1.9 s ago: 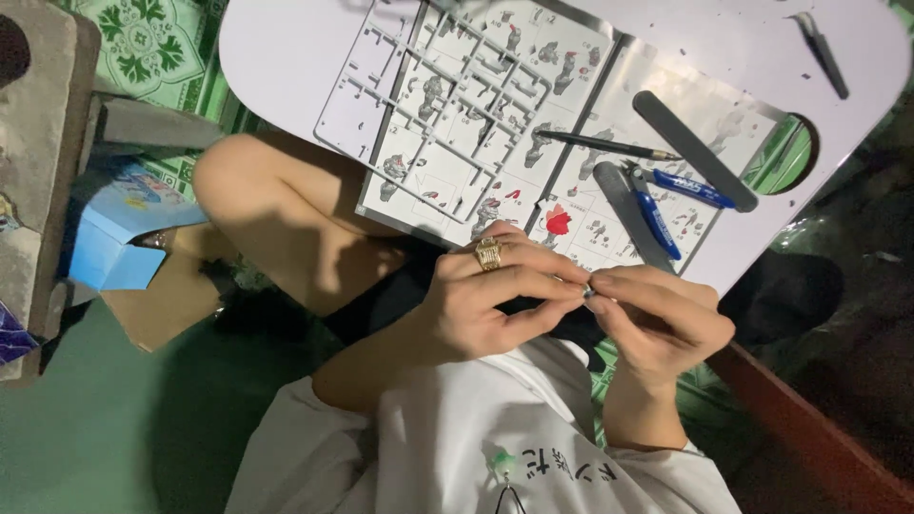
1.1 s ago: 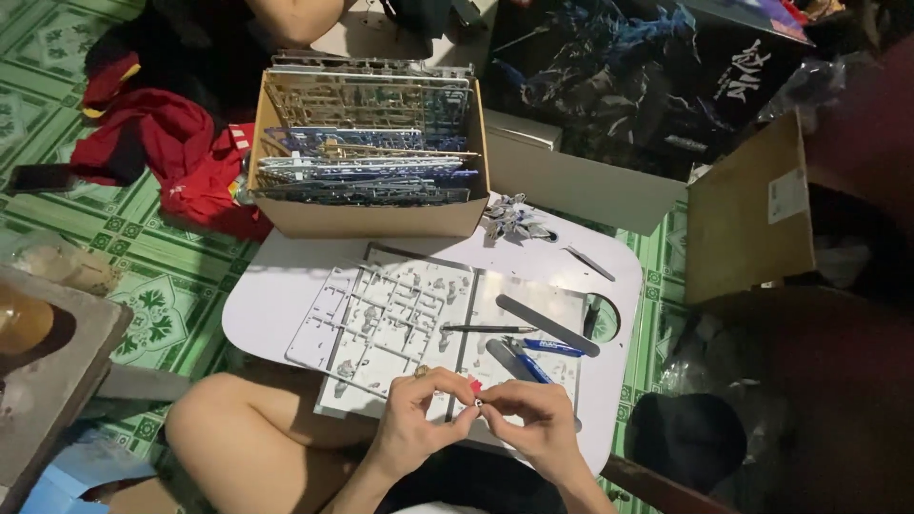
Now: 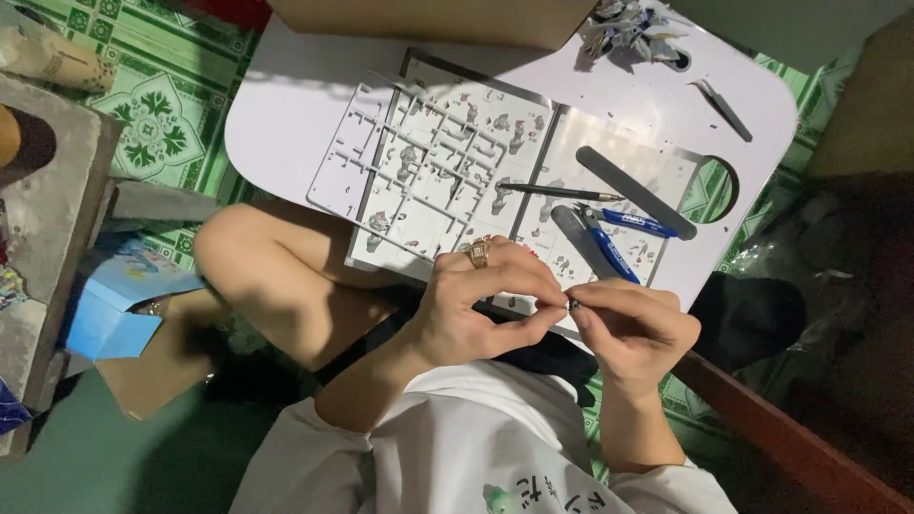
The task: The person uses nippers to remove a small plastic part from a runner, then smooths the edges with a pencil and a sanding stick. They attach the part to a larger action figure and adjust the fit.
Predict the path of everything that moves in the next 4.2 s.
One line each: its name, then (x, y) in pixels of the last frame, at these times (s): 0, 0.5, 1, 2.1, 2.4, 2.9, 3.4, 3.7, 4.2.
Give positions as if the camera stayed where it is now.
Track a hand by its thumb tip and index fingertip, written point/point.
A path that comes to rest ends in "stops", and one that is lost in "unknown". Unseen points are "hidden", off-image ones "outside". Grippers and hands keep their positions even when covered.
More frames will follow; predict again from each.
small gray plastic model part: (571, 304) (567, 305) (570, 300) (558, 310) (561, 313) (561, 289) (567, 322) (570, 404) (588, 495)
left hand: (561, 308)/(559, 304) (555, 309)/(556, 311) (552, 307)/(558, 302) (545, 317)/(550, 305) (543, 318)/(555, 308) (548, 296)/(555, 282) (559, 333)/(562, 327) (566, 416)/(569, 423) (582, 512)/outside
right hand: (573, 304)/(580, 294) (568, 306)/(574, 299) (572, 307)/(578, 300) (554, 320)/(564, 304) (558, 322)/(571, 308) (559, 298)/(568, 283) (574, 313)/(567, 302) (582, 389)/(577, 373) (597, 473)/(584, 465)

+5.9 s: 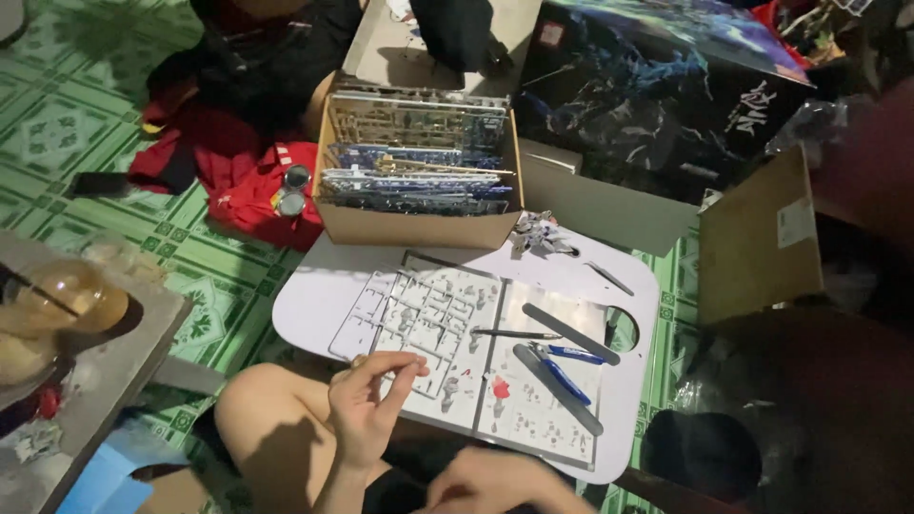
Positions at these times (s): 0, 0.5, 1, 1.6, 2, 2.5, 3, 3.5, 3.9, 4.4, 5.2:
small gray plastic model part: (421, 366) (440, 372) (444, 372) (432, 345) (473, 325) (555, 286) (545, 317) (526, 318) (521, 329) (523, 330) (529, 340)
white and blue robot action figure: (540, 234) (540, 234) (540, 234) (516, 226) (548, 196) (564, 265) (575, 300) (578, 314) (586, 323) (570, 321) (557, 323)
left hand: (414, 373)/(416, 363) (437, 380)/(433, 368) (437, 381)/(433, 370) (427, 356)/(432, 343) (505, 271)/(506, 261) (552, 292)/(554, 277) (545, 326)/(543, 305) (535, 327)/(524, 307) (535, 345)/(522, 322) (531, 339)/(523, 326) (530, 347)/(527, 332)

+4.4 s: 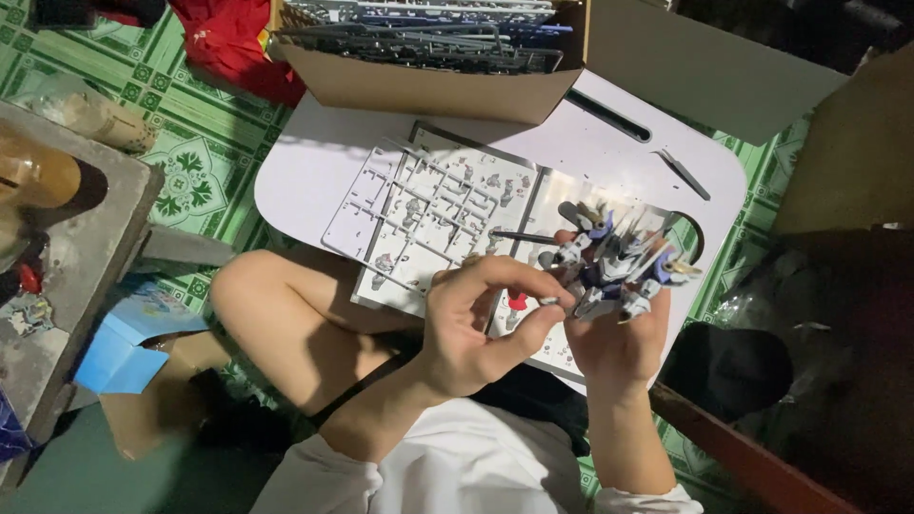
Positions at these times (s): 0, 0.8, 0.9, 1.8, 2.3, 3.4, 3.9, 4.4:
small gray plastic model part: (550, 301) (558, 310) (559, 308) (552, 309) (566, 347) (539, 316) (518, 286) (526, 289)
white and blue robot action figure: (618, 266) (598, 266) (600, 263) (598, 278) (594, 301) (579, 294) (565, 270) (569, 263)
left hand: (560, 316)/(551, 296) (557, 318)/(556, 300) (560, 317)/(558, 298) (545, 318)/(545, 308) (557, 360)/(552, 348) (536, 328)/(529, 315) (517, 294)/(509, 279) (525, 297)/(514, 279)
right hand: (645, 321)/(637, 230) (615, 303)/(626, 251) (615, 304)/(632, 251) (588, 319)/(638, 281) (604, 350)/(646, 314) (569, 330)/(613, 286) (545, 303)/(596, 251) (566, 317)/(539, 322)

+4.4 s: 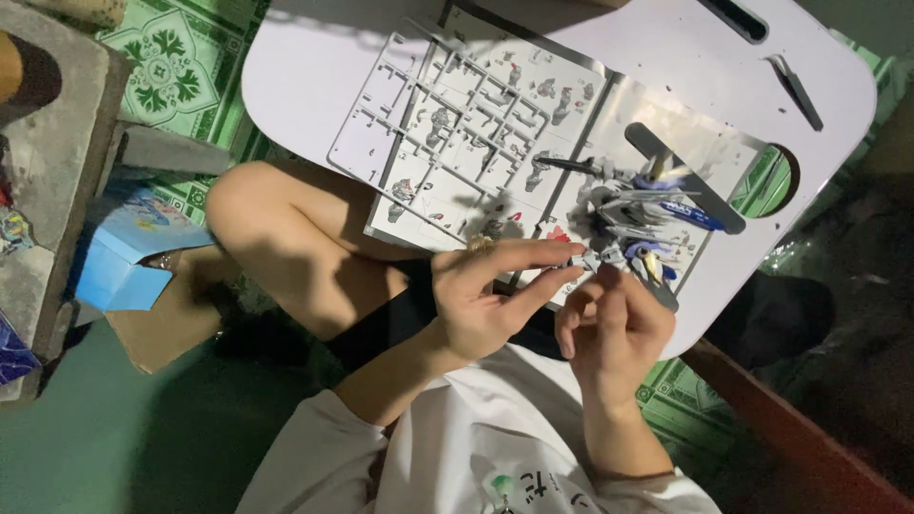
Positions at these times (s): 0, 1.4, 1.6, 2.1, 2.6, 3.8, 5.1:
small gray plastic model part: (578, 261) (581, 298) (588, 289) (572, 293) (565, 298) (560, 309) (573, 294)
white and blue robot action figure: (636, 221) (604, 225) (635, 226) (650, 237) (651, 245) (667, 274) (611, 292)
left hand: (574, 269)/(565, 250) (568, 297)/(573, 291) (571, 299)/(578, 295) (563, 293)/(570, 281) (561, 308)/(564, 289) (550, 314)/(554, 301) (560, 303)/(565, 283)
right hand: (619, 287)/(582, 286) (608, 292)/(616, 263) (644, 279)/(611, 260) (625, 287)/(617, 269) (621, 298)/(616, 277) (623, 318)/(619, 298) (646, 335)/(670, 318)

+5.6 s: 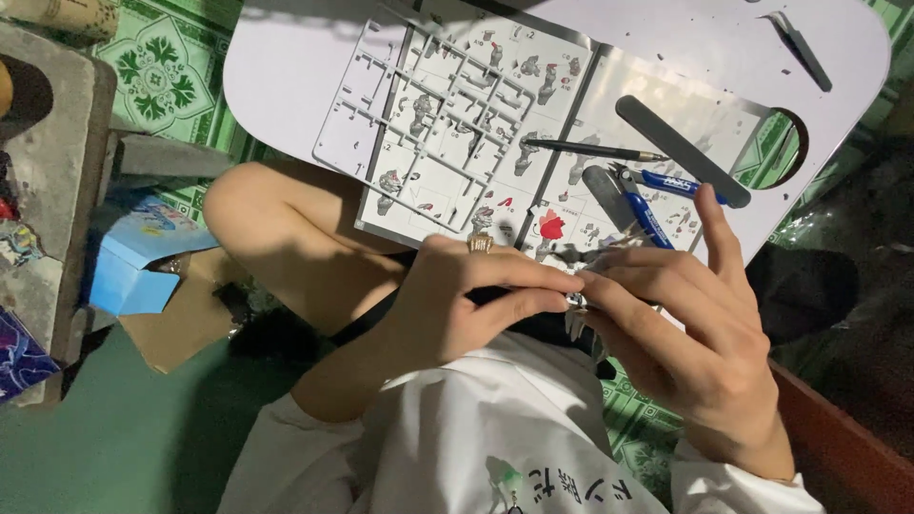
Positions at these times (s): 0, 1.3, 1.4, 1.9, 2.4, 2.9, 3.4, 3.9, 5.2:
small gray plastic model part: (574, 300) (561, 266) (560, 263) (534, 236) hidden hidden hidden hidden hidden
white and blue robot action figure: (600, 278) (637, 208) (636, 208) (662, 202) (635, 222) (650, 224) (657, 230) (653, 254) (615, 271)
left hand: (558, 310)/(572, 283) (559, 279)/(546, 266) (558, 278)/(546, 265) (528, 245)/(541, 221) (544, 214)/(550, 207) (584, 209)/(598, 193) (627, 236)/(627, 212) (629, 238)/(631, 220) (576, 235)/(563, 241)
right hand: (578, 301)/(584, 286) (591, 250)/(583, 248) (592, 251)/(581, 245) (643, 226)/(644, 221) (609, 248)/(612, 228) (678, 206)/(668, 175) (676, 232)/(666, 196) (658, 258)/(654, 208) (622, 299)/(652, 208)

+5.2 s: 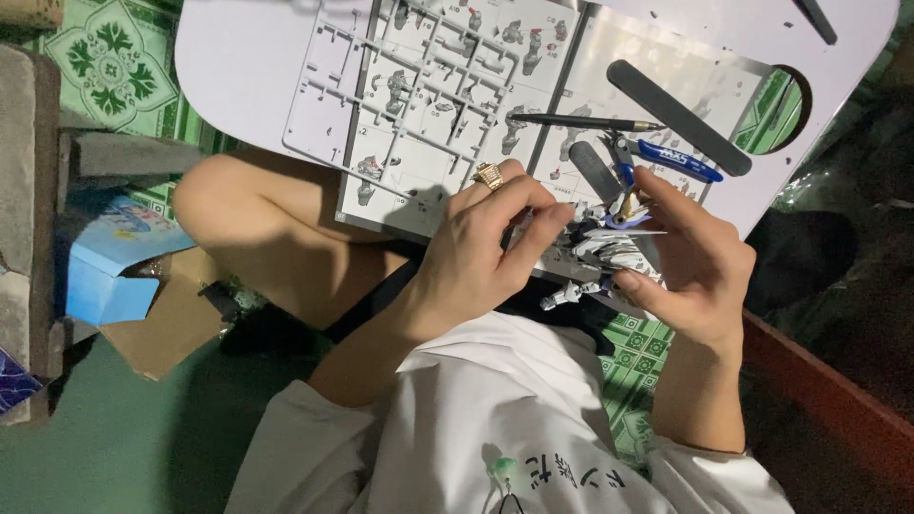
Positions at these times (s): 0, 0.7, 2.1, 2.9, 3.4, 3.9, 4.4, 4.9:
white and blue robot action figure: (607, 248) (601, 237) (573, 251) (573, 257) (576, 253) (577, 251) (588, 247) (583, 237)
left hand: (563, 213)/(549, 221) (558, 205)/(546, 199) (517, 232)/(515, 214) (515, 232)/(525, 223) (520, 234)/(521, 212) (527, 223)/(532, 214) (537, 222)/(538, 204) (533, 242)/(529, 231)
right hand: (615, 276)/(644, 177) (618, 236)/(597, 184) (544, 230)/(534, 206) (544, 226)/(529, 205) (548, 228)/(533, 205) (548, 226)/(536, 201) (558, 220)/(550, 194) (605, 282)/(598, 179)

